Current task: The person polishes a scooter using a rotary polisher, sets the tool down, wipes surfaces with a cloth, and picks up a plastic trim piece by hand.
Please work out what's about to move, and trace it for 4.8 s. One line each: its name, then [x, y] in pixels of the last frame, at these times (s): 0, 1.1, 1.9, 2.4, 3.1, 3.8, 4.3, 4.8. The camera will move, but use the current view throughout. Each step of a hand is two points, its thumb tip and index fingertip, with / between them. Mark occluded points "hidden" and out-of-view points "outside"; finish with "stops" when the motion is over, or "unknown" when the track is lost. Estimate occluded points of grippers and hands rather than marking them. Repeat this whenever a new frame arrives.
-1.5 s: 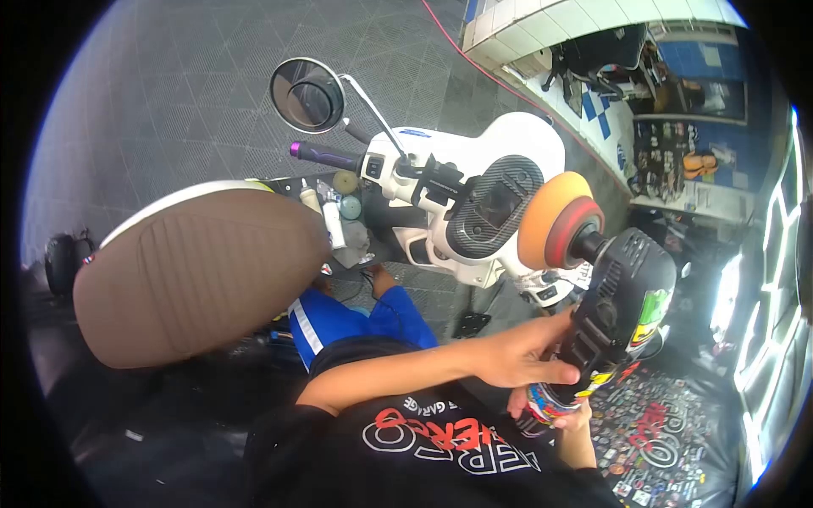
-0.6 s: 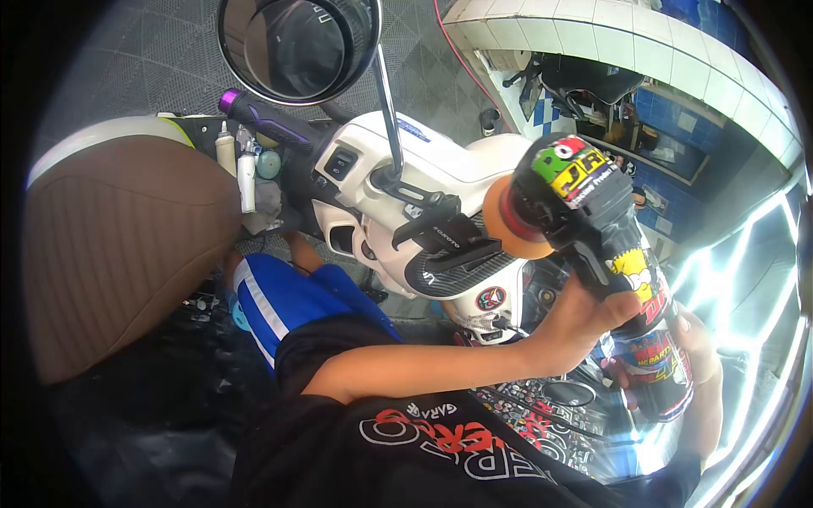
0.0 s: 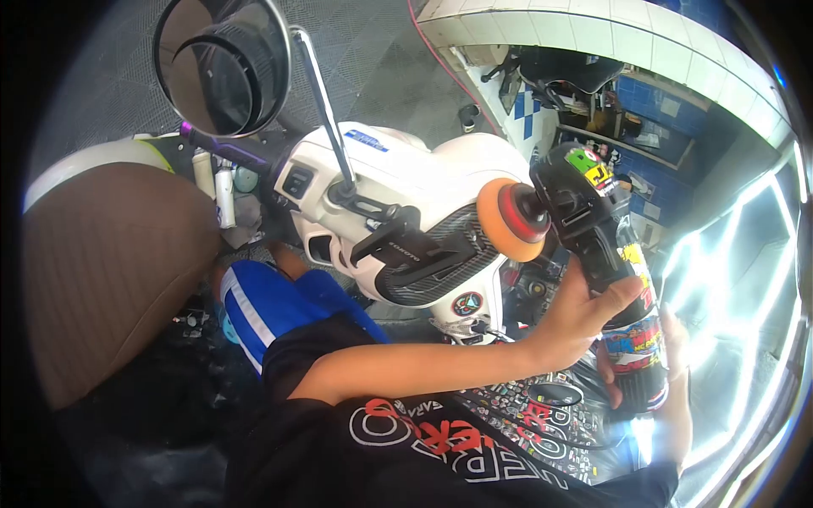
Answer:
sticker-covered rotary polisher with orange pad: [603, 251] [496, 195] [489, 188] [543, 217] [583, 253] [622, 294] [664, 417] [492, 364]
left hand: [638, 283]/[623, 243] [537, 270]/[547, 227] [544, 257]/[549, 226] [570, 274]/[575, 234] [603, 301]/[602, 277] [640, 328]/[633, 279] [656, 470]/[674, 386] [494, 394]/[497, 371]
right hand: [671, 296]/[602, 318] [578, 293]/[533, 241] [577, 275]/[526, 222] [591, 311]/[557, 262] [609, 327]/[577, 298] [632, 366]/[606, 303] [564, 482]/[629, 395] [443, 417]/[454, 386]

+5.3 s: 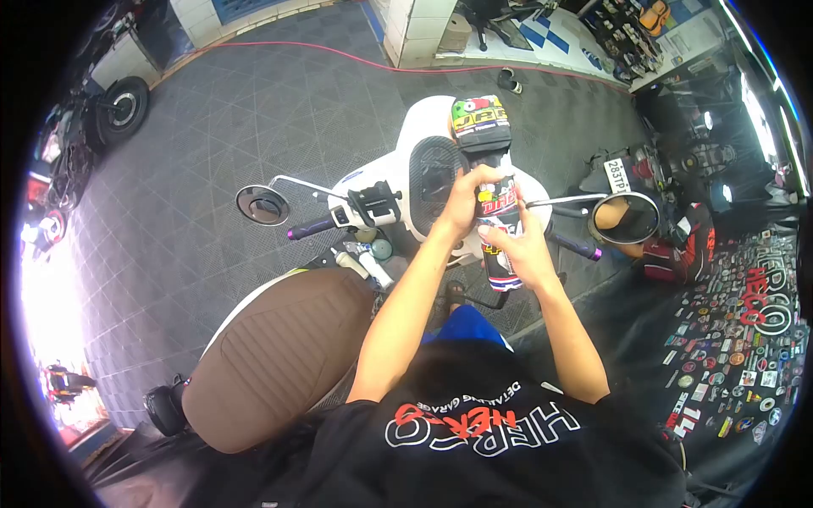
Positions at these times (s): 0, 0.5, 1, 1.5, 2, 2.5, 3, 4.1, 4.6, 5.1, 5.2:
sticker-covered rotary polisher with orange pad: [490, 180] [480, 235] [468, 253] [488, 318] [491, 371] [459, 356] [543, 483] [454, 364] [386, 369] [391, 359] [391, 359]
left hand: [491, 174]/[511, 178] [527, 260]/[524, 244] [529, 277]/[520, 253] [565, 336]/[524, 287] [570, 362]/[548, 334] [531, 362]/[505, 354] [563, 438]/[555, 468] [453, 360]/[459, 361] [399, 365]/[395, 380] [423, 350]/[417, 361] [437, 341]/[429, 353]
right hand: [485, 231]/[491, 205] [508, 302]/[496, 270] [526, 310]/[513, 269] [570, 336]/[544, 325] [563, 365]/[530, 344] [565, 335]/[550, 317] [599, 276]/[597, 271] [564, 250]/[563, 223] [581, 207]/[590, 194] [590, 193]/[602, 191] [594, 194]/[605, 194]

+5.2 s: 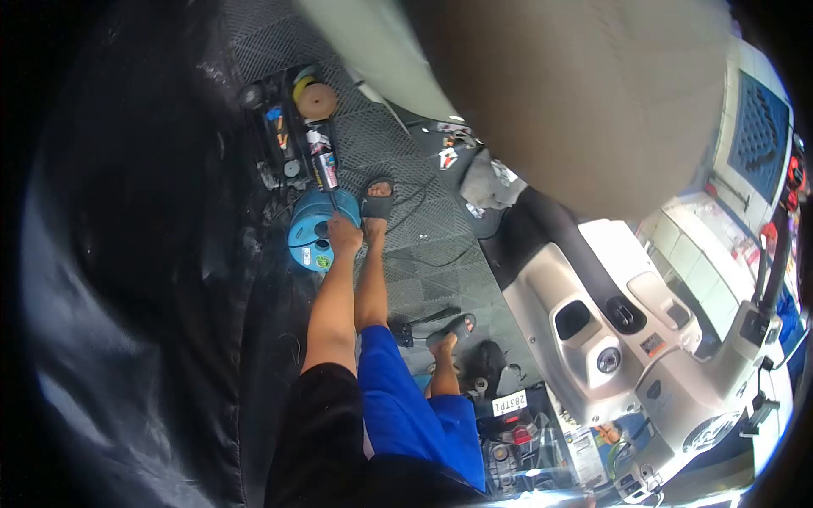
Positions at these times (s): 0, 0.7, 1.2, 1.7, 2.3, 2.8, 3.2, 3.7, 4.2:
teal foam polishing pad: [547, 166] [547, 166] [547, 167] hidden hidden [352, 236] [257, 163] hidden hidden
olive-yellow foam polishing pad: [576, 153] [576, 153] [576, 153] hidden hidden hidden [246, 161] [269, 164] hidden
white polish bottle: [521, 161] [521, 161] [521, 161] [521, 161] [521, 161] [521, 161] [521, 161] [530, 169] [274, 175]
left hand: [357, 228]/[332, 212] [432, 204]/[421, 202] [425, 316]/[394, 288] [423, 315]/[392, 299] [410, 310]/[378, 300] [336, 225]/[342, 216] [264, 159]/[239, 158] [273, 150]/[252, 145] [289, 181]/[269, 159]
right hand: [598, 484]/[585, 482] [496, 350]/[485, 340] [538, 174]/[562, 161] [588, 156]/[583, 150] [576, 162]/[592, 171] [354, 230]/[360, 214] [531, 153]/[553, 161] [531, 161]/[545, 163] [371, 235]/[382, 205]

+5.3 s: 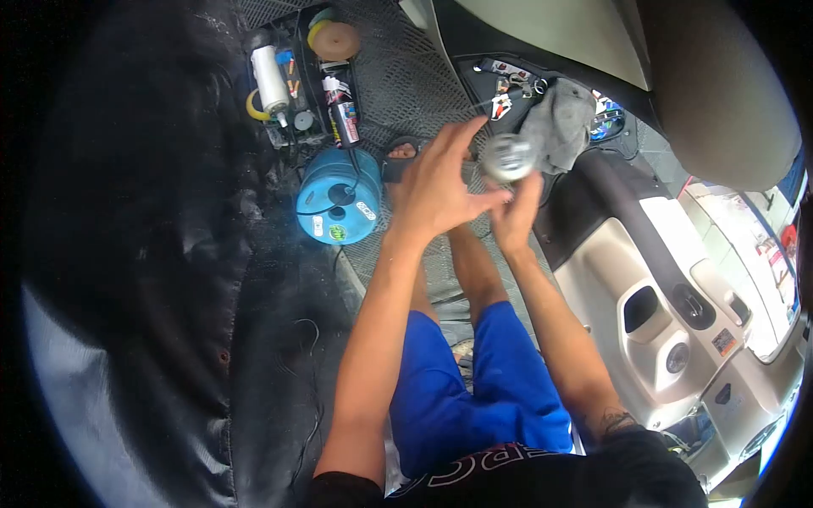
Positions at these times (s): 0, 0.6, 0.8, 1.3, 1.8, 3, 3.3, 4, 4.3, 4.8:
cream squeeze bottle: [508, 157] [311, 71] stops
gray microfiber cloth: [559, 123] [556, 122] [556, 119] [486, 181] [458, 239] [459, 238] [465, 244] [463, 233] [463, 228] [461, 221]
black plastic trim ring: [608, 123] [608, 123] [608, 123] [608, 123] [608, 123] [608, 123] [612, 140] [607, 129] [617, 138] [575, 140]
left hand: [500, 180]/[482, 129] [323, 114]/[295, 106] [338, 124]/[304, 120] [479, 183]/[485, 182] [491, 287]/[470, 279] [475, 276]/[460, 266] [475, 274]/[462, 260] [476, 265]/[460, 252] [476, 261]/[460, 248] [476, 252]/[461, 243]
right hand: [489, 182]/[515, 158] [537, 146]/[569, 130] [560, 137]/[571, 130] [505, 244]/[506, 229] [473, 200]/[467, 202] [429, 160]/[427, 149] [620, 140]/[610, 140] [614, 129]/[615, 137] [622, 131]/[623, 142] [571, 134]/[569, 113]

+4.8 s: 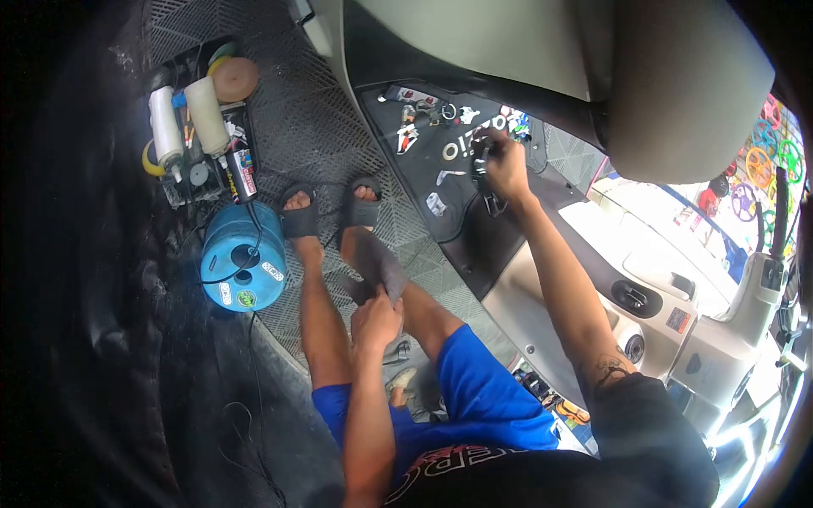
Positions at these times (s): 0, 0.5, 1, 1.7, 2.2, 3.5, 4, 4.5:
gray microfiber cloth: [376, 269] [378, 268] [372, 292] [214, 295] [332, 293] [565, 216] [565, 216] hidden
black plastic trim ring: [485, 163] [432, 148] [510, 262] [540, 352] [542, 427] hidden hidden hidden
keys with printed strap and keychain: [414, 113] [415, 123] [515, 211] [554, 314] [517, 388] [578, 361] [585, 286] hidden
left hand: [398, 299]/[380, 292] [396, 300]/[379, 292] [364, 319]/[350, 311] [159, 305]/[182, 325] [374, 338]/[337, 325] [612, 361]/[607, 359] [602, 301]/[589, 289] [583, 312]/[564, 308]
right hand: [483, 158]/[480, 136] [431, 128]/[433, 105] [545, 224]/[551, 215] [588, 322]/[586, 321] [567, 406]/[557, 403] [481, 476]/[481, 467] [497, 461]/[493, 460] [486, 462]/[481, 465]

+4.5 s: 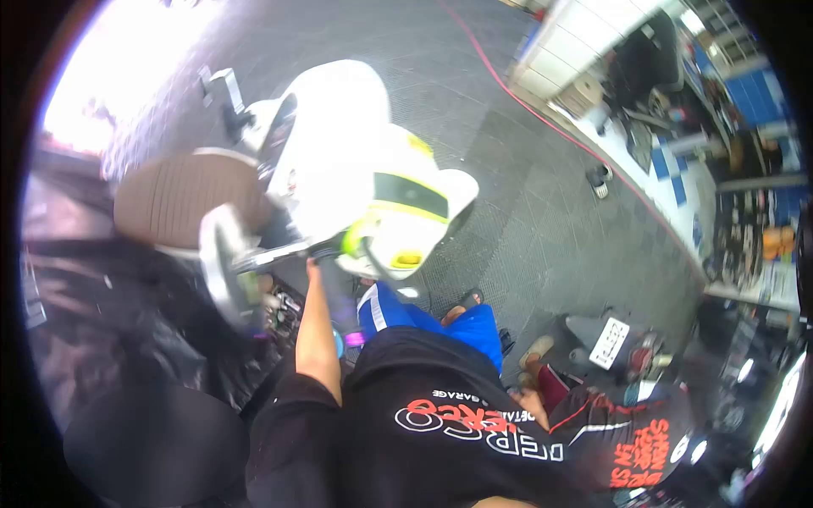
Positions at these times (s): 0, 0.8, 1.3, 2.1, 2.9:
black plastic trim ring: hidden [649, 134] [539, 22] [328, 9] [144, 107]
left hand: [322, 244]/[326, 250] [476, 238]/[468, 246] [462, 111]/[458, 123] [255, 58]/[262, 66] [149, 157]/[145, 162]
right hand: [516, 387]/[517, 393] [694, 156]/[662, 156] [540, 18]/[546, 31] [320, 12]/[332, 13] [142, 108]/[150, 107]

